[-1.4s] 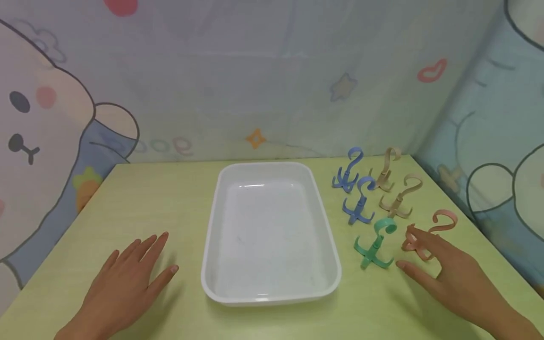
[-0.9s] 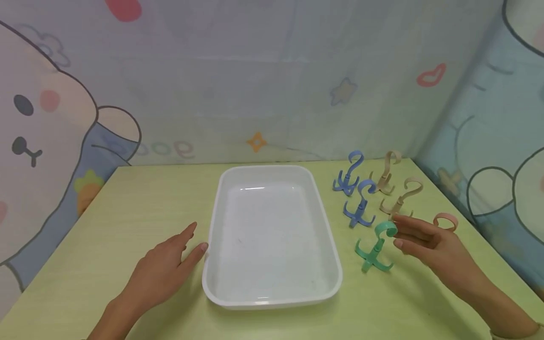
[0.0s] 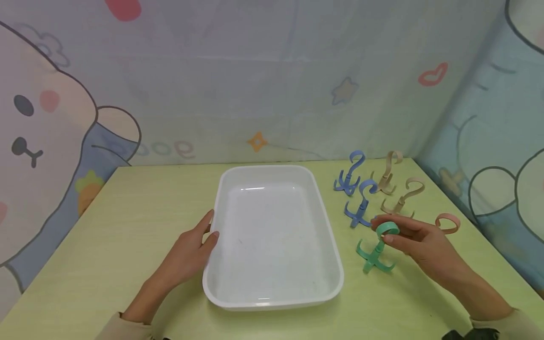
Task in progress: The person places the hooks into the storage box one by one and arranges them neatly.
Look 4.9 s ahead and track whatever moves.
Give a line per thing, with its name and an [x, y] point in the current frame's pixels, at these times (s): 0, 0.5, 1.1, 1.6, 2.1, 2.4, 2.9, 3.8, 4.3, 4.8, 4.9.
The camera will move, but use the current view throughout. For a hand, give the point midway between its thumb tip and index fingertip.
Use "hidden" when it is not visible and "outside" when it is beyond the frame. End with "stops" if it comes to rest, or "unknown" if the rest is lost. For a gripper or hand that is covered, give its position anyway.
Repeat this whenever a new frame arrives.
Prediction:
green plastic hook: [378, 249] [381, 254] [380, 257] [380, 253] [375, 245] [372, 240] [360, 234] [340, 232] [327, 230] [320, 227] [318, 227]
right hand: [372, 224] [371, 226] [371, 222] [372, 217] [367, 205] [366, 199] [353, 193] [331, 192] [318, 190] [310, 186] [309, 186]

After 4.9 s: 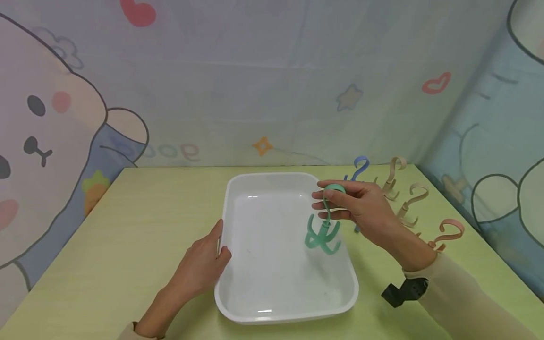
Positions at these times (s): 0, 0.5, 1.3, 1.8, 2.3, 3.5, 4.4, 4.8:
green plastic hook: [324, 230] [318, 225] [301, 219] [294, 216] [289, 214] [278, 211] [271, 212] [269, 210]
right hand: [316, 189] [309, 186] [293, 179] [286, 177] [281, 176] [268, 176] [263, 176] [260, 175]

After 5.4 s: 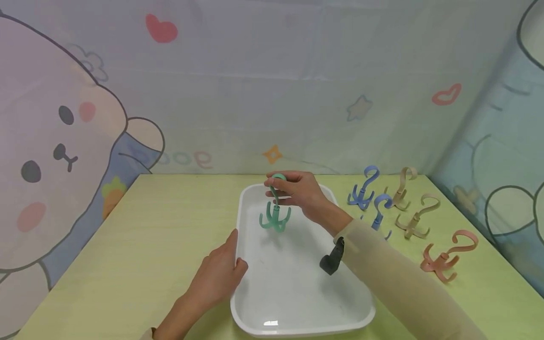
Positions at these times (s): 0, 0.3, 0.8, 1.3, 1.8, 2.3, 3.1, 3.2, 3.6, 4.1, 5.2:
green plastic hook: [275, 212] [276, 213] [273, 212] [269, 211] [268, 211] [265, 209] stops
right hand: [266, 180] [266, 181] [263, 181] [259, 181] [259, 181] [257, 181] [255, 180] [255, 180] [254, 180] [253, 180] [252, 185]

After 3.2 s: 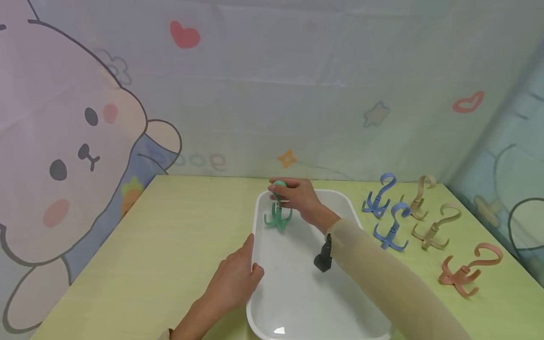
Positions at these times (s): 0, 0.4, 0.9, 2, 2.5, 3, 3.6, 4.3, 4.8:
right hand: [269, 184] [268, 183] [267, 183] [266, 188] [277, 188] [292, 189] [298, 193] [306, 195] [313, 191]

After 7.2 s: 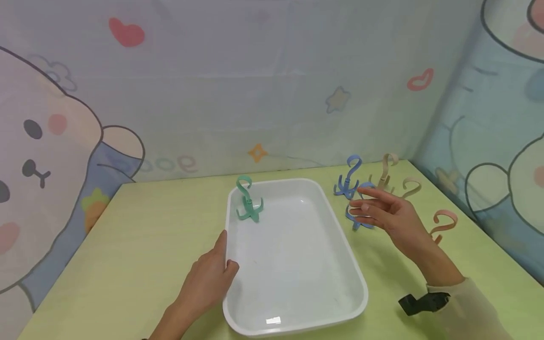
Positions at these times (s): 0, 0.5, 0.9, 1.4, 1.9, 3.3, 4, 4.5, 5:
pink plastic hook: [432, 233] [432, 233] [432, 233] [432, 233] [432, 233] [432, 233] [430, 243] [431, 244] [415, 239]
right hand: [352, 198] [365, 205] [382, 205] [398, 211] [409, 216] [454, 210] [428, 213] [428, 212] [417, 202]

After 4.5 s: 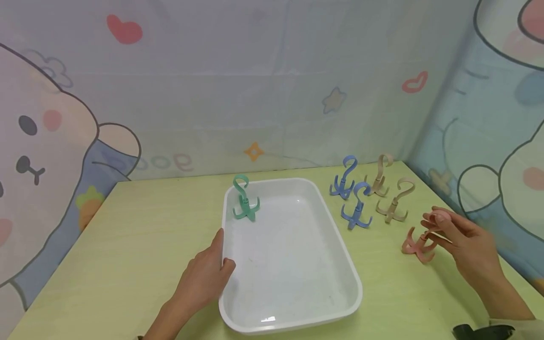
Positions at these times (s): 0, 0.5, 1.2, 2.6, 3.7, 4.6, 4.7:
pink plastic hook: [422, 239] [407, 233] [379, 226] [337, 216] [315, 207] [304, 202] [301, 202]
right hand: [421, 212] [411, 202] [380, 189] [337, 178] [312, 173] [299, 168] [297, 168]

